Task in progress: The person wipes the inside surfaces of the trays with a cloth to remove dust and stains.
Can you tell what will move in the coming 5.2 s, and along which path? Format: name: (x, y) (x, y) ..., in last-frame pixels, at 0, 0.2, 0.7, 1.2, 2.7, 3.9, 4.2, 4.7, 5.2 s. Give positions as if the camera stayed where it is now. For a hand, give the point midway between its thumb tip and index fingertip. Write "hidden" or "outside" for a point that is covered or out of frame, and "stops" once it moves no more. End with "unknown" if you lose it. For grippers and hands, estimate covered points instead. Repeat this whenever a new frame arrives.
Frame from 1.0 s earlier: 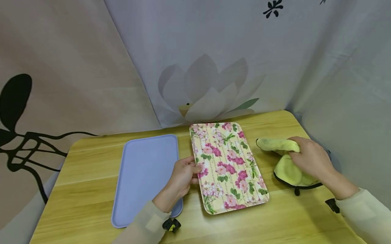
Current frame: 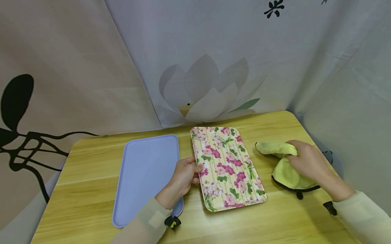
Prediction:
lavender blue plastic tray: (150, 178) (150, 178) (150, 178) (150, 178) (150, 178) (146, 170) stops
yellow cloth with black trim: (288, 165) (288, 166) (284, 168) (279, 170) stops
left hand: (200, 161) (199, 162) (199, 167) (191, 162) (102, 156) (103, 170) stops
right hand: (282, 149) (282, 150) (278, 152) (272, 157) stops

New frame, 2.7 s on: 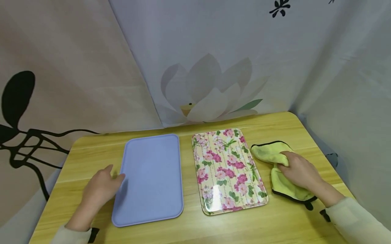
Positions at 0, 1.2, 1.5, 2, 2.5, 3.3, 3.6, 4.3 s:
lavender blue plastic tray: (150, 178) (150, 178) (150, 178) (151, 179) (150, 179) (155, 178) (158, 178) (172, 177)
yellow cloth with black trim: (283, 171) (283, 171) (283, 171) (283, 171) (284, 170) (288, 163) (286, 155) (261, 133)
left hand: (114, 169) (119, 179) (119, 180) (120, 180) (120, 179) (126, 178) (127, 179) (140, 177)
right hand: (274, 159) (275, 158) (275, 158) (276, 158) (277, 158) (283, 144) (283, 136) (262, 116)

